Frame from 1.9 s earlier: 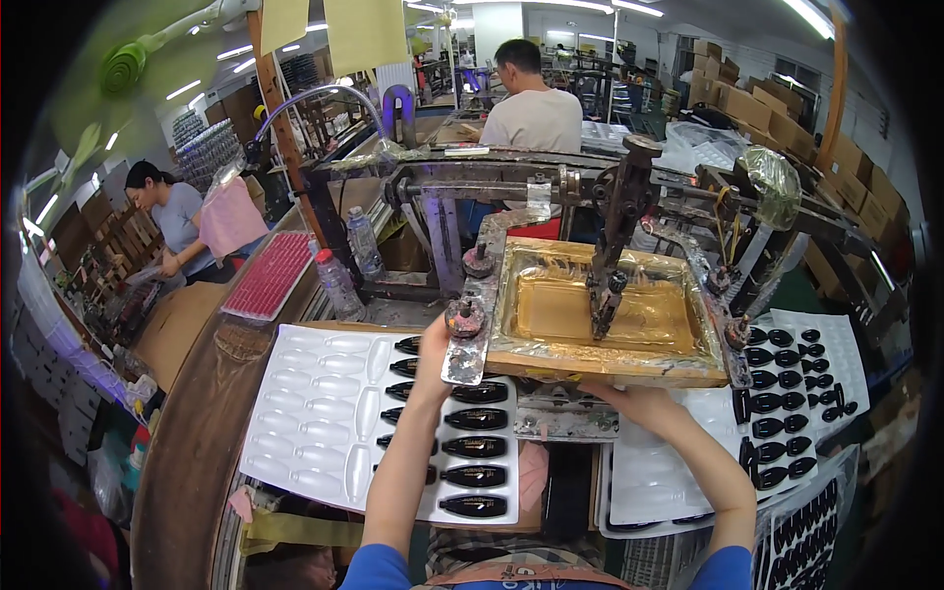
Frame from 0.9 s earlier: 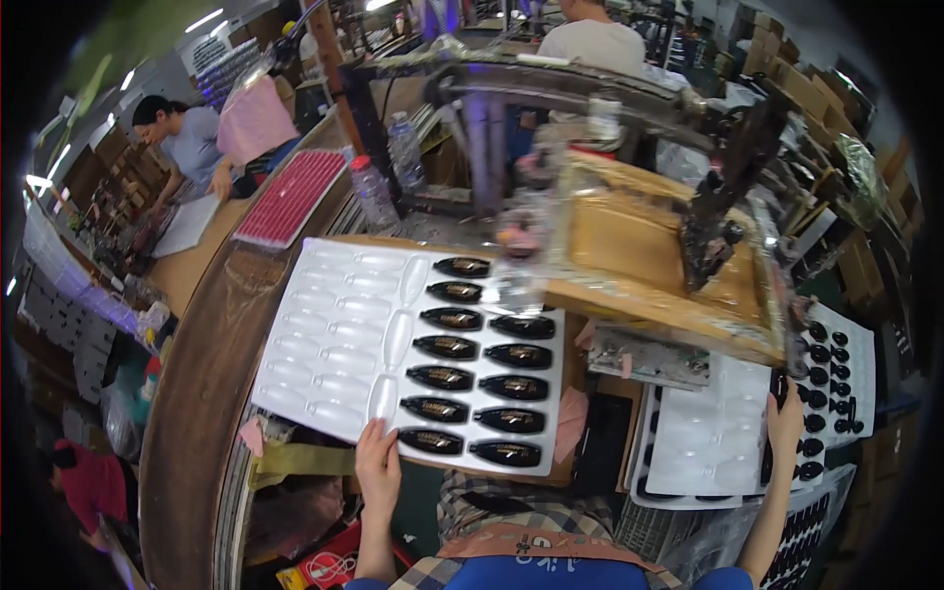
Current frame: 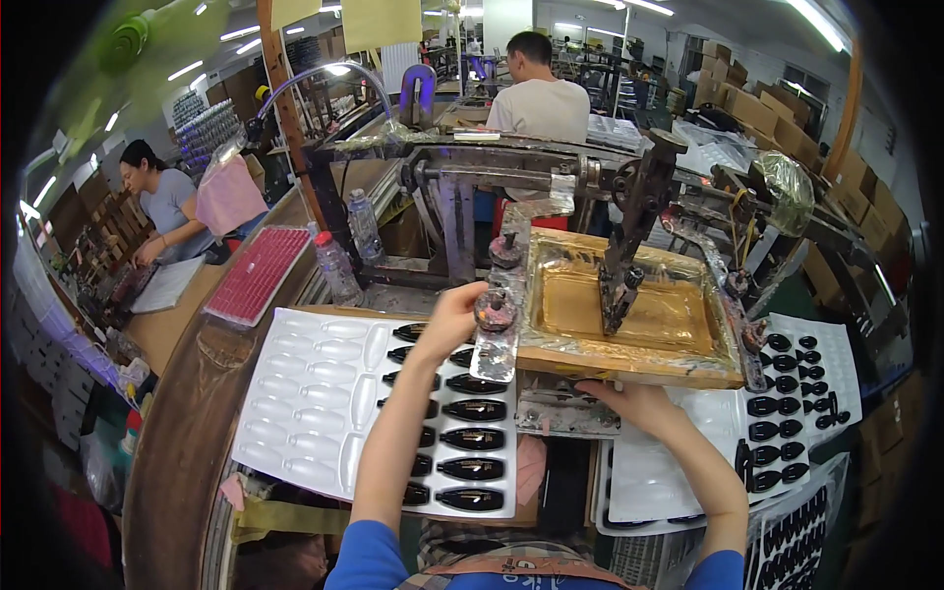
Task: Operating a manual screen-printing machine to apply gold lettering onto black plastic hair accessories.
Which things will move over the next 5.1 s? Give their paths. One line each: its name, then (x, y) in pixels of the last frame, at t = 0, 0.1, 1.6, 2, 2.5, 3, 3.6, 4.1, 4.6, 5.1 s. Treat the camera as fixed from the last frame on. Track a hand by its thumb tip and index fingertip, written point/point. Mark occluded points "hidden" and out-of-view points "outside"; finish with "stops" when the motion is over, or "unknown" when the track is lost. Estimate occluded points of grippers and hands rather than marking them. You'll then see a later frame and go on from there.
black oval hair clip: hidden (450, 330) (366, 346) stops
black oval hair clip: hidden hidden hidden (382, 361) (351, 399) stops
black oval hair clip: hidden hidden (661, 398) hidden hidden hidden (466, 337) (342, 458) (342, 467) (347, 466)
black oval hair clip: hidden hidden hidden hidden (759, 452) (770, 468) hidden hidden hidden hidden
left hand: (482, 310)/(489, 301) (420, 314)/(426, 304) (494, 318)/(494, 302) (349, 350)/(349, 338) (336, 421)/(332, 412) (394, 400)/(389, 390) (452, 323)/(457, 314) (312, 473)/(314, 474) (319, 485)/(324, 492) (326, 475)/(319, 474)
right hand: (585, 392)/(597, 360) (571, 396)/(583, 365) (638, 397)/(641, 367) (576, 403)/(588, 376) (745, 463)/(768, 436) (774, 460)/(777, 449) (575, 394)/(588, 365) (733, 419)/(750, 387) (756, 443)/(770, 429) (761, 444)/(773, 433)

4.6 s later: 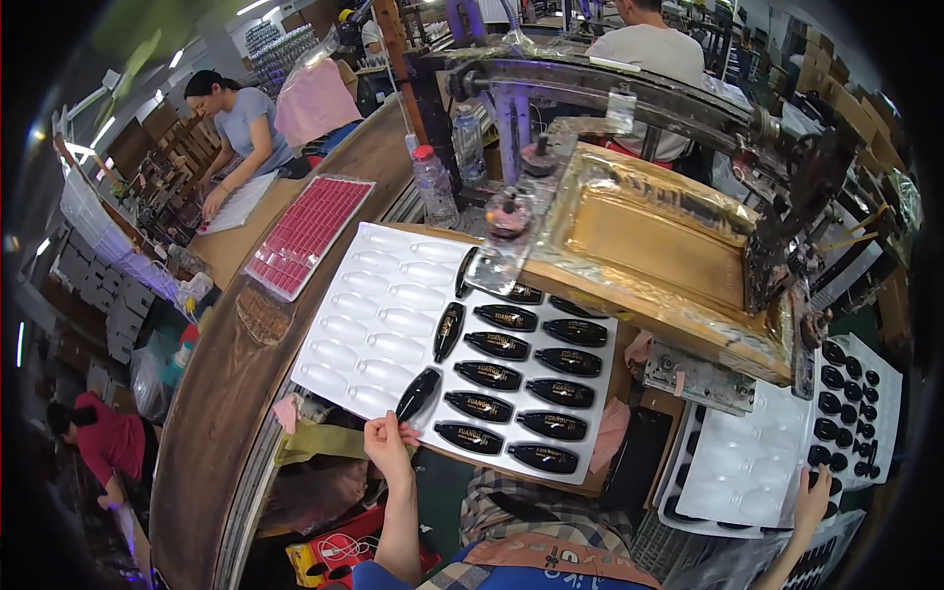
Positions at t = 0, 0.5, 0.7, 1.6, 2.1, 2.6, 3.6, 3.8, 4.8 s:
black oval hair clip: hidden hidden hidden (477, 247) (433, 249) stops
black oval hair clip: hidden hidden (820, 479) hidden hidden hidden (419, 266) (421, 268) (427, 270)
black oval hair clip: hidden hidden hidden hidden hidden (836, 456) hidden hidden (609, 268)
left hand: (388, 413)/(392, 421) (402, 405)/(393, 403) (563, 332)/(566, 312) (446, 223)/(445, 214) (402, 236)/(402, 235) (479, 240)/(486, 235) (391, 243)/(392, 248) (394, 250)/(390, 258) (580, 228)/(583, 222)
right hand: (810, 473)/(824, 464) (812, 477)/(825, 470) (823, 471)/(829, 462) (689, 379)/(700, 347) (806, 435)/(825, 422) (838, 448)/(839, 441) (798, 398)/(805, 381) (814, 424)/(833, 417) (686, 369)/(698, 338)

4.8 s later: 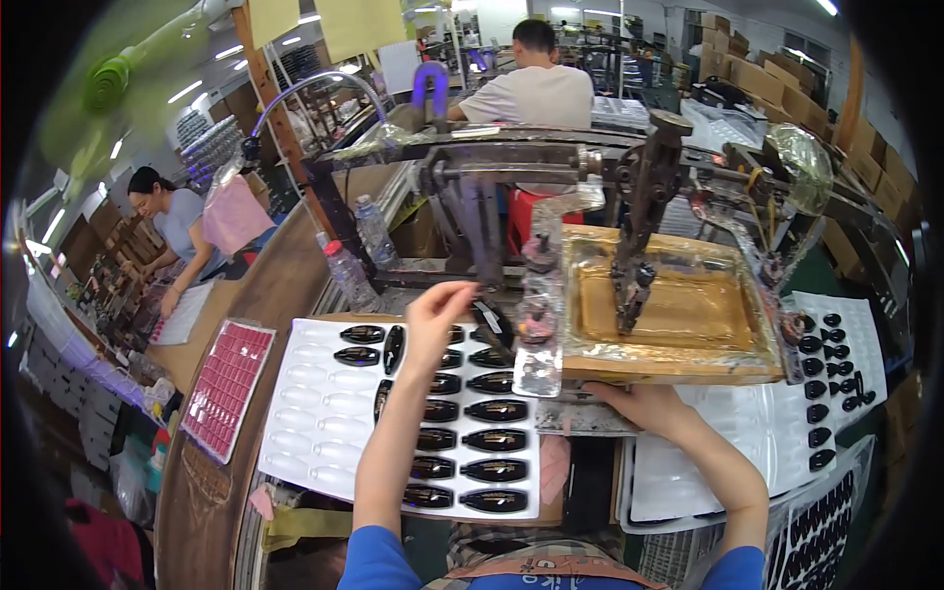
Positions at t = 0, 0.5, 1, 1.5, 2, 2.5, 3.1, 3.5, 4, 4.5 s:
black oval hair clip: (493, 324) (346, 376) stops
black oval hair clip: hidden hidden (784, 361) hidden hidden hidden hidden (343, 411) (334, 425) (336, 431)
left hand: (466, 294)/(470, 287) (319, 365)/(318, 366) (443, 352)/(436, 332) (487, 303)/(491, 290) (311, 388)/(306, 384) (373, 369)/(371, 362) (504, 300)/(511, 291) (314, 392)/(314, 386) (309, 415)/(311, 413) (319, 412)/(320, 406)
right hand: (596, 392)/(605, 361) (757, 372)/(762, 357) (783, 359)/(787, 349) (613, 391)/(622, 350) (745, 344)/(752, 327) (780, 340)/(788, 329) (613, 387)/(619, 360) (624, 377)/(623, 359) (693, 381)/(698, 359) (743, 312)/(759, 300)

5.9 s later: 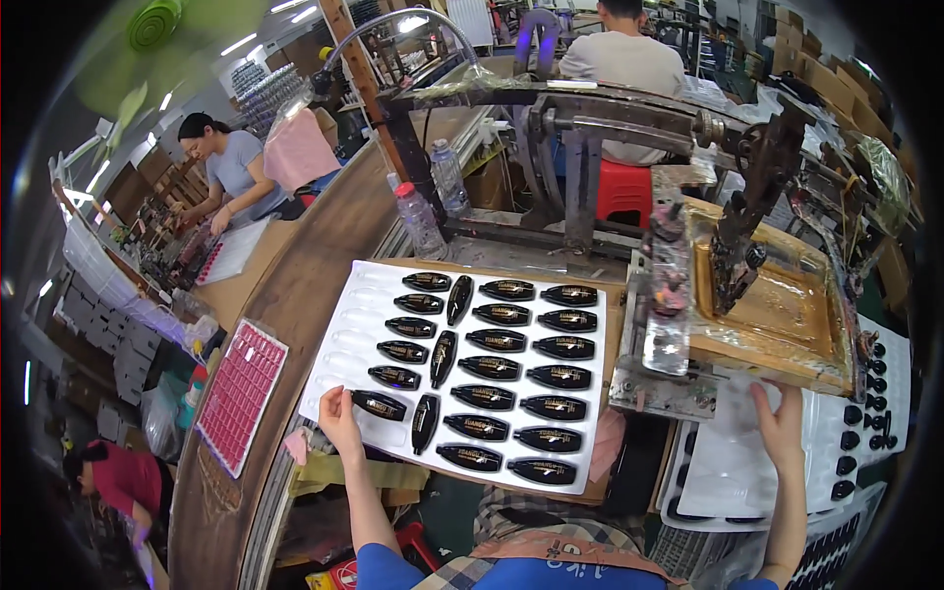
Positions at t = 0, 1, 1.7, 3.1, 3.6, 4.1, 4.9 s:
black oval hair clip: hidden hidden hidden (445, 416) (382, 429) stops
black oval hair clip: hidden (842, 499) (835, 425) hidden hidden hidden hidden
black oval hair clip: hidden hidden hidden hidden hidden (850, 444) (850, 466)
left hand: (347, 390)/(343, 385) (590, 336)/(593, 322) (608, 257)/(611, 248) (402, 390)/(407, 392) (352, 411)/(356, 417) (348, 415)/(345, 419) (615, 314)/(618, 299)
right hand: (758, 395)/(771, 370) (832, 503)/(853, 492) (828, 455)/(844, 435) (667, 380)/(692, 345) (710, 392)/(735, 348) (848, 439)/(867, 435) (847, 465)/(853, 455)

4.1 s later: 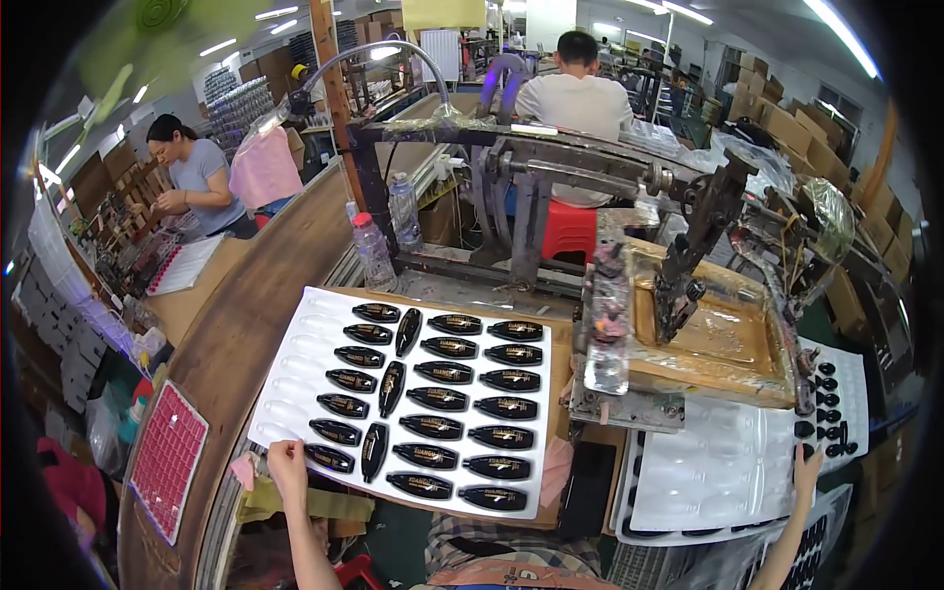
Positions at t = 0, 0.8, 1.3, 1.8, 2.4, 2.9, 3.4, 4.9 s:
black oval hair clip: hidden hidden hidden (348, 317) (336, 306) stops
black oval hair clip: (805, 451) (808, 470) hidden hidden hidden hidden hidden (396, 319)
left hand: (296, 441)/(293, 445) (559, 344)/(562, 330) (541, 311)/(548, 300) (324, 296)/(327, 289) (311, 295)/(311, 294) (352, 305)/(353, 293) (540, 359)/(550, 348) (374, 290)/(377, 291)
right hand: (802, 447)/(822, 441) (804, 470)/(810, 460) (682, 404)/(691, 381) (620, 397)/(624, 375) (624, 406)/(624, 383) (658, 413)/(666, 384) (794, 434)/(812, 425) (660, 410)/(672, 384)

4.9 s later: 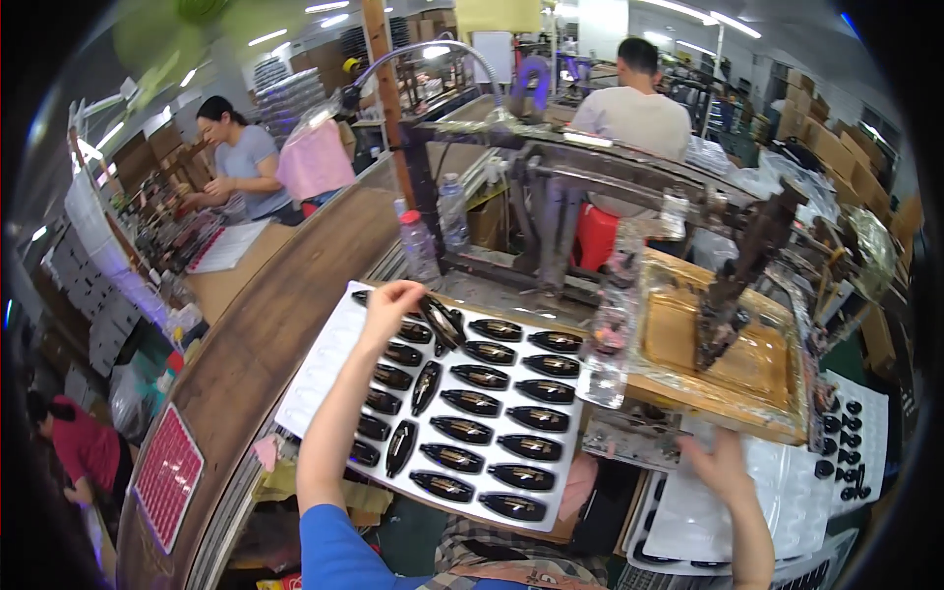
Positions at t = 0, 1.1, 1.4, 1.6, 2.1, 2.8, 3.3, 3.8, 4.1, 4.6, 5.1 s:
black oval hair clip: (440, 320) (365, 316) stops
black oval hair clip: hidden hidden hidden hidden (412, 326) (354, 333) stops
black oval hair clip: hidden (787, 438) (727, 442) hidden hidden hidden hidden hidden hidden (393, 347) (333, 352)
black oval hair clip: hidden (832, 445) (832, 445) (832, 445) (832, 445) (828, 445) (827, 445) (781, 431) (724, 432) hidden hidden
left hand: (420, 289)/(423, 290) (524, 320)/(527, 315) (604, 315)/(609, 312) (583, 311)/(591, 309) (386, 301)/(388, 292) (329, 320)/(331, 318) (373, 309)/(377, 302) (611, 344)/(617, 322) (604, 321)/(614, 306) (373, 319)/(377, 316) (315, 329)/(313, 345)
right hand: (693, 441)/(708, 414) (777, 455)/(794, 434) (721, 453)/(738, 423) (689, 432)/(698, 404) (651, 426)/(660, 401) (785, 447)/(795, 431) (821, 444)/(832, 438) (773, 453)/(786, 434) (690, 430)/(702, 403) (710, 440)/(721, 418) (761, 461)/(776, 436)

